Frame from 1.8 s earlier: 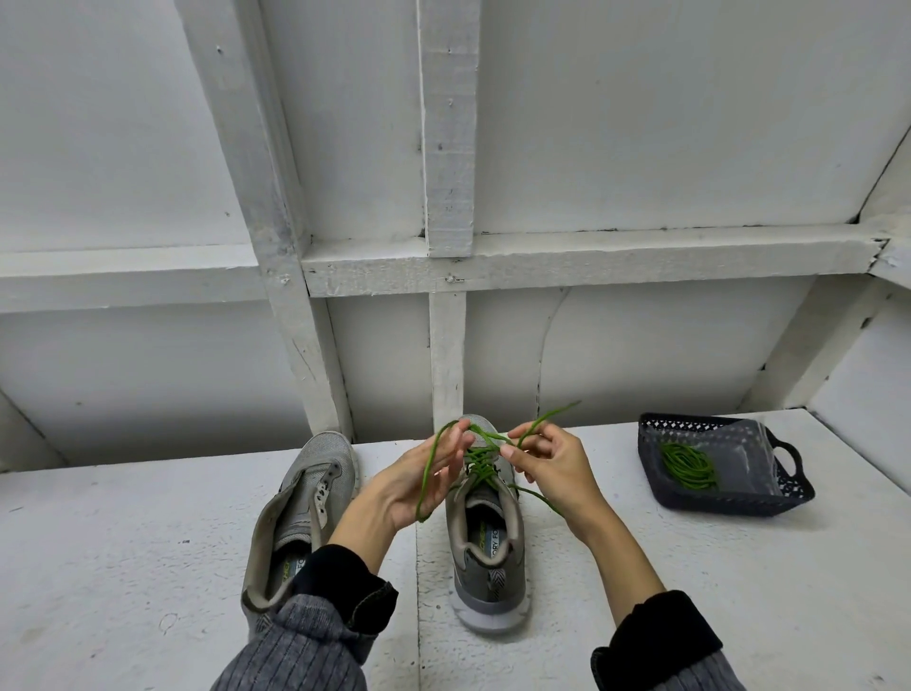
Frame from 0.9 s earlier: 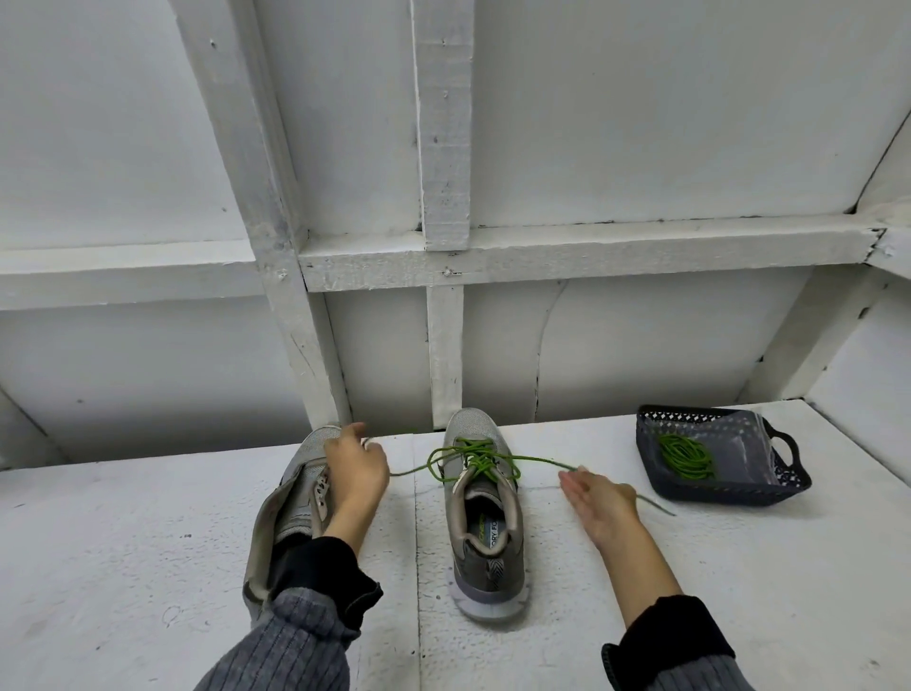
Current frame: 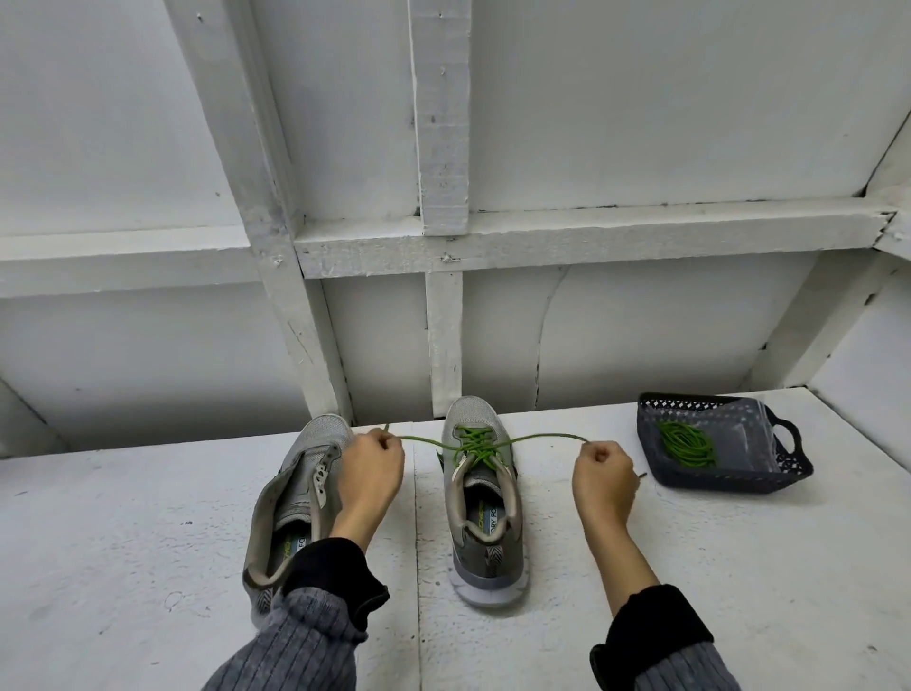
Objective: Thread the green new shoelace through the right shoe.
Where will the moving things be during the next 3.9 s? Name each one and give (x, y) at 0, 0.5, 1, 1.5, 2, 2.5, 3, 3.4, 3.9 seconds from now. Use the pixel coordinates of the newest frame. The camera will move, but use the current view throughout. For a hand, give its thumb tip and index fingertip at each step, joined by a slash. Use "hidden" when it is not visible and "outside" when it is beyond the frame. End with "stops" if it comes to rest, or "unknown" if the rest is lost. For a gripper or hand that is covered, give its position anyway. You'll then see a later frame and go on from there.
left hand: (386, 440)/(397, 442) (444, 450)/(460, 438) (427, 460)/(431, 475) (443, 389)/(456, 403) (458, 389)/(470, 403) (460, 395)/(477, 383) (479, 418)/(471, 403) (459, 426)/(469, 403) (455, 418)/(469, 408)
right hand: (591, 449)/(582, 445) (511, 454)/(502, 460) (539, 477)/(533, 491) (523, 392)/(512, 397) (521, 392)/(508, 397) (515, 405)/(512, 388) (497, 426)/(488, 416) stops

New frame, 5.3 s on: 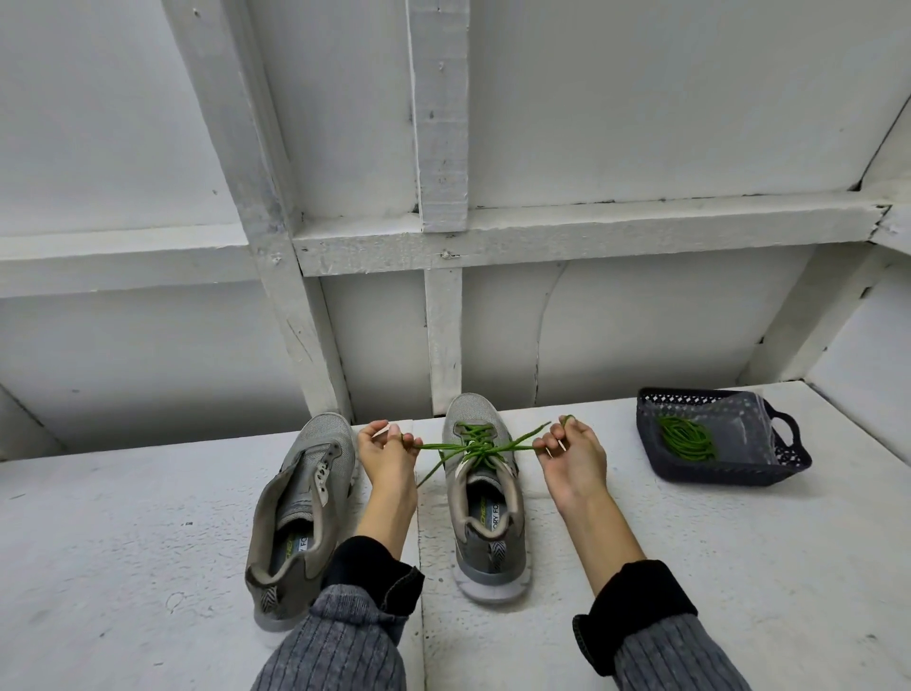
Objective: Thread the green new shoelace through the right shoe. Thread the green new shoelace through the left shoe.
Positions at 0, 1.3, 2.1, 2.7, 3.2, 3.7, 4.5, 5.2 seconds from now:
grey sneaker: (485, 499) (609, 489) (616, 491) (596, 488) stops
grey sneaker: (298, 517) (298, 517) (298, 517) (306, 514) (426, 503) (457, 500) stops
green shoelace: (480, 447) (653, 436) (712, 443) (617, 468) stops
green shoelace: (686, 437) (686, 437) (682, 424) (518, 469) (534, 457) (565, 438) (506, 441) (502, 439)
left hand: (389, 431)/(387, 423) (591, 440)/(586, 441) (595, 438)/(559, 438) (341, 486)/(302, 489) (459, 479)/(457, 454) (487, 445)/(490, 438) (496, 442)/(502, 420) (494, 436)/(486, 430)
right hand: (563, 424)/(561, 423) (634, 448)/(621, 464) (673, 439)/(686, 437) (529, 478)/(526, 463) (533, 461)/(537, 459) (563, 426)/(561, 441) (509, 444)/(500, 439) (556, 395)/(543, 401)

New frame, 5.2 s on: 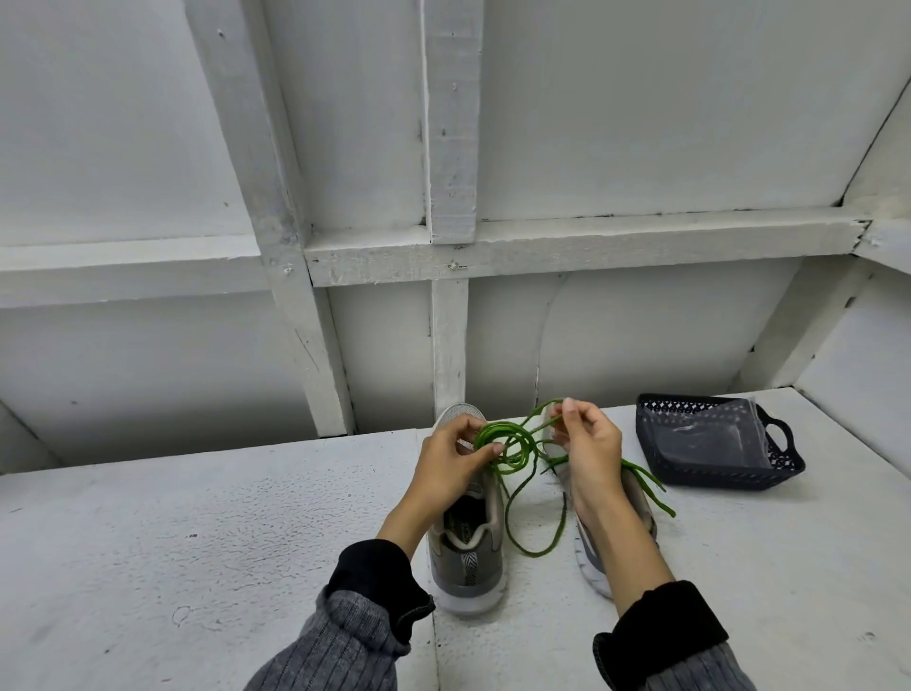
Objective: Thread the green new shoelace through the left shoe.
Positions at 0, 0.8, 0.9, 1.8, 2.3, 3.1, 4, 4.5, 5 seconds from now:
green shoelace: (511, 446) (471, 424) (470, 422) (451, 429) (434, 430) (534, 389) (479, 427) (511, 422) (495, 436)
left hand: (503, 443)/(494, 437) (427, 405)/(441, 391) (426, 402)/(448, 392) (410, 407)/(430, 387) (392, 410)/(399, 408) (323, 406)/(332, 410) (465, 410)/(466, 413) (410, 386)/(419, 407) (464, 398)/(467, 396)
right hand: (563, 402)/(550, 408) (584, 418)/(567, 406) (563, 423)/(550, 405) (481, 436)/(480, 418) (430, 439)/(427, 439) (635, 396)/(634, 367) (487, 416)/(487, 421) (636, 401)/(627, 404) (506, 416)/(494, 430)

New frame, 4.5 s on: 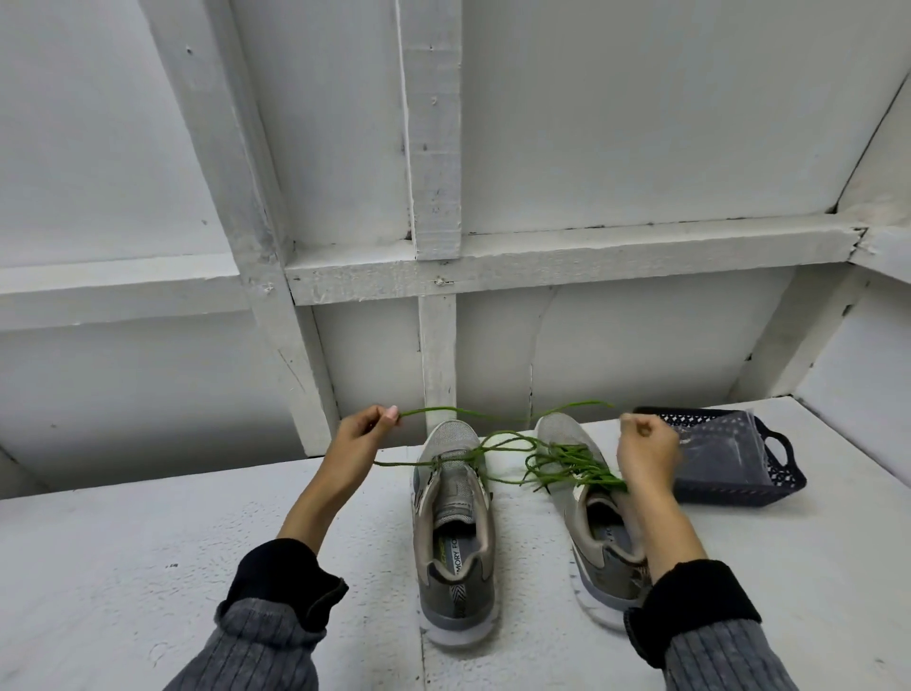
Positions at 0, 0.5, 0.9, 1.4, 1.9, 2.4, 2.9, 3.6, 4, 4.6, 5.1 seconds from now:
grey sneaker: (454, 533) (454, 533) (454, 533) (454, 533) (454, 533) (454, 533) (454, 533) (454, 533) (454, 533) (454, 533) (450, 563)
green shoelace: (501, 443) (484, 459) (502, 444) (479, 455) (507, 455) (490, 450) (507, 463) (517, 462) (512, 461) (503, 462) (520, 470)
left hand: (397, 407)/(405, 429) (452, 419)/(455, 417) (395, 402)/(406, 427) (454, 428)/(453, 440) (382, 417)/(401, 424) (441, 448)/(449, 440) (441, 452)/(447, 452) (459, 431)/(475, 449) (457, 432)/(446, 443) (460, 439)/(454, 436) (437, 483)/(437, 466)
right hand: (631, 418)/(622, 421) (496, 437)/(484, 451) (633, 413)/(614, 425) (485, 442)/(479, 460) (617, 417)/(609, 427) (492, 446)/(483, 463) (534, 452)/(524, 460) (538, 426)/(527, 424) (543, 435)/(535, 428) (498, 451)/(494, 453) (482, 481)/(481, 483)

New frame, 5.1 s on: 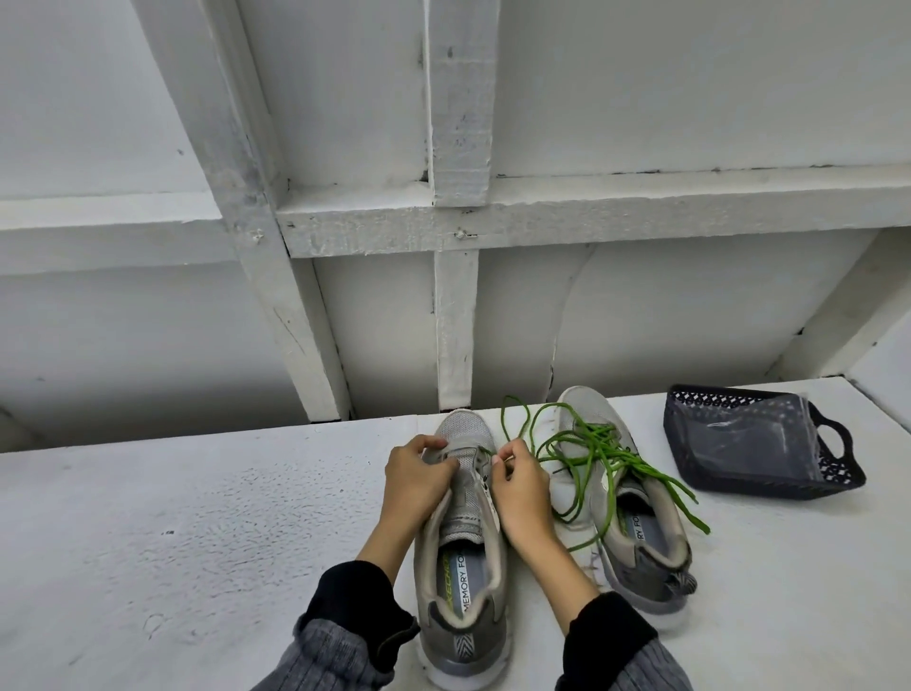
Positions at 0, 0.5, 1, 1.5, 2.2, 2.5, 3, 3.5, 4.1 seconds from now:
green shoelace: (541, 450) (540, 449) (529, 452) (530, 437) (533, 442) (538, 442) (525, 433) (527, 428) (515, 472)
left hand: (449, 460)/(449, 441) (471, 463)/(469, 459) (471, 465)/(474, 457) (471, 463)/(468, 454) (469, 463)/(470, 452) (472, 462)/(475, 459) (440, 434)/(439, 436) (462, 464)/(455, 442) (464, 463)/(451, 449)
right hand: (498, 459)/(497, 462) (502, 464)/(492, 450) (505, 441)/(522, 450) (496, 451)/(489, 448) (492, 461)/(489, 452) (487, 464)/(495, 457) (487, 445)/(479, 438) (485, 434)/(483, 434) (498, 353)/(485, 351)

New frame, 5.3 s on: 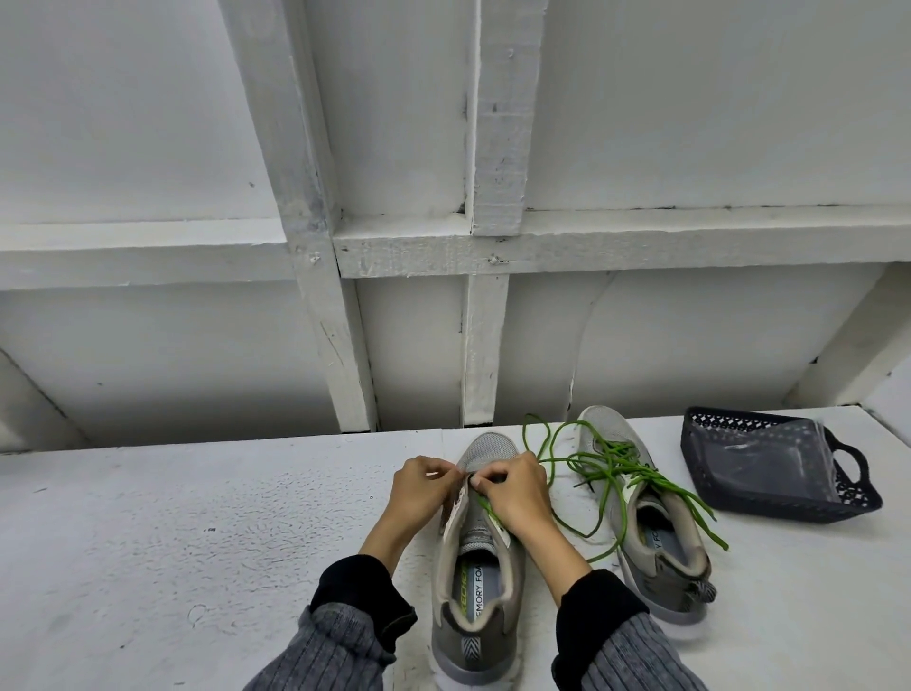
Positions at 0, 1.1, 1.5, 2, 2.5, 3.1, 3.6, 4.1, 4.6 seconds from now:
grey sneaker: (477, 557) (478, 564) (475, 563) (472, 564) (457, 554) stops
green shoelace: (549, 470) (539, 465) (538, 477) (531, 481) (529, 474) (529, 476) (486, 462) (488, 462) (481, 466)
left hand: (463, 471)/(465, 483) (424, 441)/(430, 456) (431, 453)/(420, 449) (371, 425)/(383, 435) (421, 467)/(425, 480) (421, 449)/(418, 447) (329, 412)/(341, 415) (419, 458)/(419, 464) (431, 435)/(432, 439)
right hand: (471, 476)/(471, 476) (486, 490)/(514, 487) (476, 486)/(497, 484) (492, 502)/(490, 484) (483, 489)/(486, 462) (470, 496)/(482, 467) (476, 495)/(483, 470) (475, 493)/(484, 468) (483, 486)/(483, 469)

